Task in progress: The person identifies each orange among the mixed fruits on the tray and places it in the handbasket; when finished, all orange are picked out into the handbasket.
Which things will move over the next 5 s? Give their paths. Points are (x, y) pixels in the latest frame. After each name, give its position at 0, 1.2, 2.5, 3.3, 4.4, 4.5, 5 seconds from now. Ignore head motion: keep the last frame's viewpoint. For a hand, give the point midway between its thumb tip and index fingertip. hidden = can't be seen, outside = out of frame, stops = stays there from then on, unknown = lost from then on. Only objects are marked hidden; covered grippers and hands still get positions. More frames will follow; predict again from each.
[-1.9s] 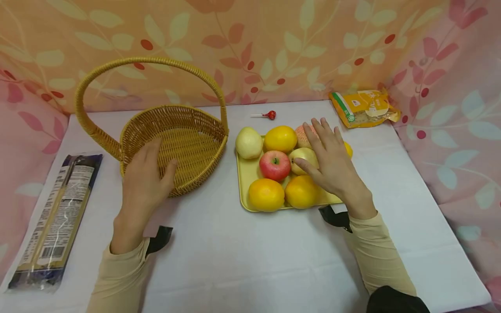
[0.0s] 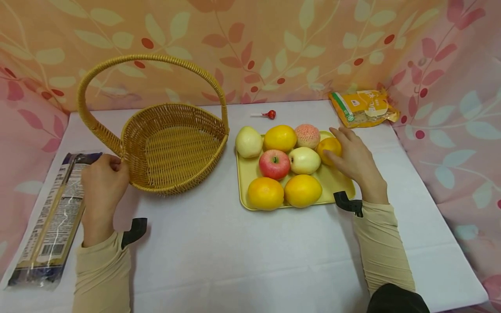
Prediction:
orange: (330, 150) (329, 151) (330, 140) (289, 125) (195, 143) (192, 143) (184, 140)
right hand: (328, 140) (329, 148) (330, 134) (289, 122) (192, 141) (189, 141) (180, 137)

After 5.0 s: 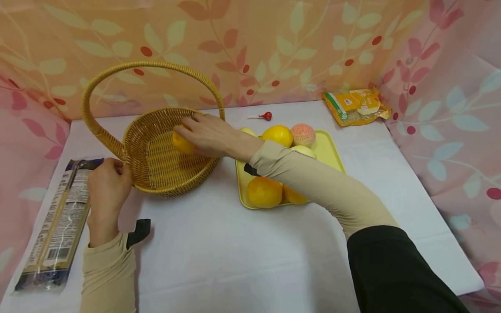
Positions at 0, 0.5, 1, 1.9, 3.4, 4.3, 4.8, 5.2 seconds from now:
orange: (185, 142) (191, 144) (191, 148) (191, 153) (193, 147) stops
right hand: (180, 139) (187, 139) (188, 144) (187, 149) (268, 129) (270, 138) (272, 139) (273, 135)

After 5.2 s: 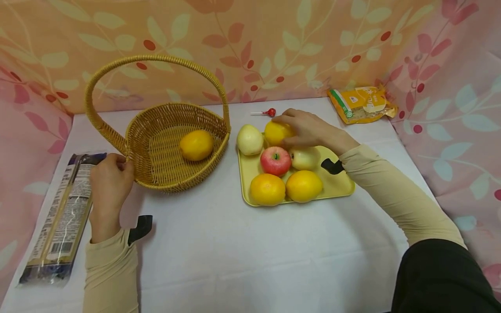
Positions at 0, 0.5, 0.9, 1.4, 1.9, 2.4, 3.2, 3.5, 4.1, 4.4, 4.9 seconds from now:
orange: (279, 134) (262, 116) (233, 125) (189, 143) (172, 161) (172, 166) (190, 157) (192, 157) stops
right hand: (277, 132) (260, 116) (228, 128) (181, 143) (166, 161) (166, 165) (186, 154) (190, 154) (191, 151) (206, 147) (258, 157)

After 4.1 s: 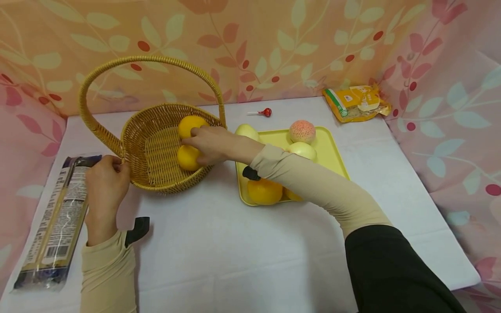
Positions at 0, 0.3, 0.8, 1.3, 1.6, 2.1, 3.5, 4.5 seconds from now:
orange: (293, 195) (293, 195) (293, 195) (293, 195) (293, 195) (300, 187) (304, 189) (291, 176)
right hand: (188, 152) (202, 147) (255, 156) (292, 178) (297, 187) (298, 191) (300, 190) (291, 171)

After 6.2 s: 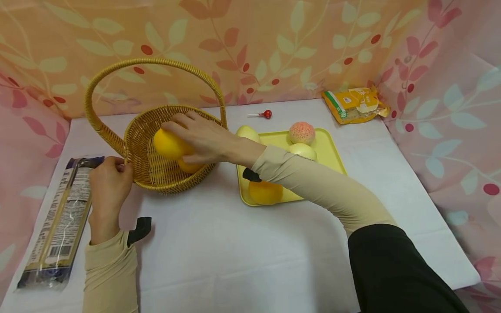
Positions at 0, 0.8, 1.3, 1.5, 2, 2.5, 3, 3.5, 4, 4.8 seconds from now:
orange: (172, 143) (154, 153) (155, 164) (156, 169) (158, 168) stops
right hand: (170, 142) (149, 153) (150, 162) (150, 164) (154, 163) (159, 157) (209, 155) (254, 165) (267, 182) (265, 196)

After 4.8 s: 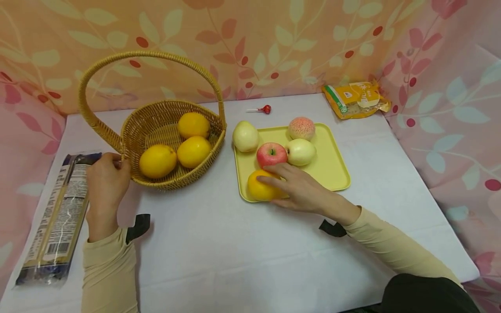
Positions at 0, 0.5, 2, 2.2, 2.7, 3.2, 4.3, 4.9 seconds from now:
orange: (265, 185) (265, 185) (252, 168) (246, 162) (227, 150) (207, 137) (173, 121) (166, 121)
right hand: (264, 193) (264, 192) (252, 171) (247, 165) (227, 154) (206, 140) (167, 124) (161, 121)

